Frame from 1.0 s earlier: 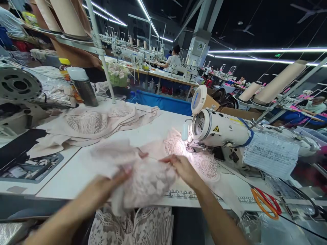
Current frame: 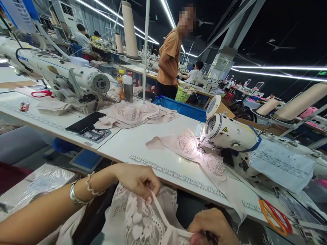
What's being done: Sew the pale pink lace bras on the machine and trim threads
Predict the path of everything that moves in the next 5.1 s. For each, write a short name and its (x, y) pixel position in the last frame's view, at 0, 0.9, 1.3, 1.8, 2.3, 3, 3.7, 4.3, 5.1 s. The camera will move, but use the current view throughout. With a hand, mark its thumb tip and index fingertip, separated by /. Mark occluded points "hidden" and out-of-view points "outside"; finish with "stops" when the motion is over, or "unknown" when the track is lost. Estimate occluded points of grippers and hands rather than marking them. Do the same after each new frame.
pale pink lace bra: (156, 226) (172, 223) (170, 231) outside (176, 223) (175, 221) (173, 219) (174, 217) (189, 229)
small black and orange thread snips: (211, 238) (210, 199) (206, 209) hidden hidden hidden (218, 231) (218, 224) (217, 229)
left hand: (154, 211)/(144, 205) (166, 179)/(155, 184) (171, 184)/(159, 189) (183, 210)/(184, 214) (176, 213)/(177, 216) (169, 202)/(166, 202) (165, 195)/(165, 198) (167, 194)/(166, 196) (190, 211)/(187, 220)
right hand: (187, 236)/outside (205, 197)/(204, 210) (207, 214)/(196, 217) outside (196, 222)/(184, 218) (208, 236)/(203, 244) (204, 216)/(207, 223) (206, 214)/(206, 221) (198, 224)/(207, 221)

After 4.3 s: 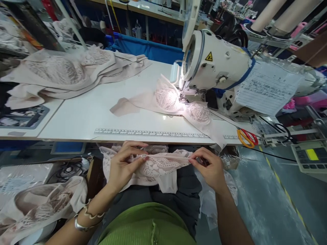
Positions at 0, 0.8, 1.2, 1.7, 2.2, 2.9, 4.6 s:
pale pink lace bra: (160, 170) (176, 176) (178, 177) (180, 174) (182, 176) (181, 175) (146, 164)
small black and orange thread snips: (202, 161) (201, 166) (202, 162) hidden hidden hidden (177, 163)
left hand: (148, 154)/(148, 156) (174, 162)/(171, 171) (175, 163)/(172, 171) (174, 161)/(169, 169) (185, 162)/(184, 166) (186, 160)/(185, 167) unknown
right hand: (191, 157)/(191, 162) (183, 168)/(192, 163) (188, 161)/(191, 157) (192, 157)/(192, 161) (185, 162)/(185, 165) (187, 158)/(186, 158) (175, 165)/(180, 165)

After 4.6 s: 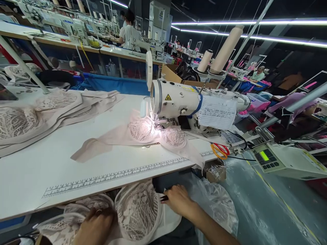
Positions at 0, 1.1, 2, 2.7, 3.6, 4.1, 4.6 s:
pale pink lace bra: (125, 214) (135, 187) hidden hidden hidden hidden hidden
pale pink lace bra: (156, 137) (156, 134) (153, 134) (154, 135) (148, 140) (148, 142) (141, 139)
small black and orange thread snips: (165, 198) (171, 133) (165, 137) (164, 136) (163, 139) (167, 140) (164, 140)
right hand: (162, 202)/(168, 198) (171, 131)/(167, 130) (169, 138)/(161, 136) (167, 134)/(159, 132) (166, 135)/(157, 133) (169, 136)/(160, 138) (169, 135)/(156, 135)

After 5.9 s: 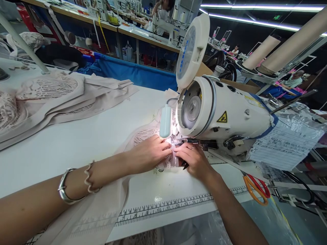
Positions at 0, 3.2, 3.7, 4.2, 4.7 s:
pale pink lace bra: (151, 151) hidden (149, 119) stops
pale pink lace bra: (21, 99) (122, 192) (152, 190) (154, 195) (156, 206)
small black and orange thread snips: (184, 165) outside (170, 209) (176, 193) (166, 208)
right hand: (185, 154)/(173, 156) (184, 244)/outside (157, 210)/(160, 212) (161, 191)/(159, 195) (145, 220)/(167, 216)

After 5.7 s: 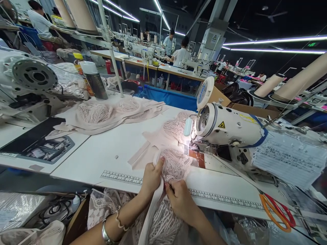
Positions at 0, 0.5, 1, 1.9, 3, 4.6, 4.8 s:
pale pink lace bra: (169, 182) (169, 182) (181, 182) (191, 181) (191, 185) (187, 178) (189, 173)
small black and orange thread snips: (171, 188) (178, 183) (193, 183) (197, 157) (192, 163) (199, 180) (202, 169)
right hand: (162, 182)/(171, 196) (170, 178)/(178, 191) (191, 182)/(191, 189) (195, 155)/(196, 159) (196, 162)/(189, 151) (195, 171)/(199, 180) (204, 169)/(195, 159)

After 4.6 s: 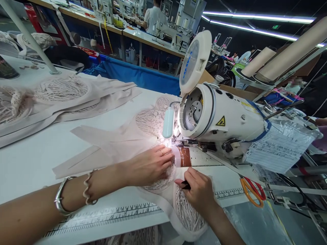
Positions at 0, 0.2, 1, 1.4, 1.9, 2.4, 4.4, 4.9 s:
pale pink lace bra: (151, 120) (151, 120) (151, 120) (151, 120) (151, 120) (151, 120) (99, 92) hidden
pale pink lace bra: (171, 185) (174, 179) (173, 170) (174, 168) (175, 168) (176, 166) stops
small black and orange thread snips: (185, 184) (187, 169) (182, 160) (182, 159) (187, 159) (190, 170) (139, 134) (146, 154)
right hand: (181, 174)/(185, 183) (190, 168)/(179, 157) (188, 159)/(174, 148) (188, 156)/(174, 150) (187, 155)/(179, 150) (194, 162)/(178, 159) (144, 119)/(139, 127) (141, 140)/(136, 158)

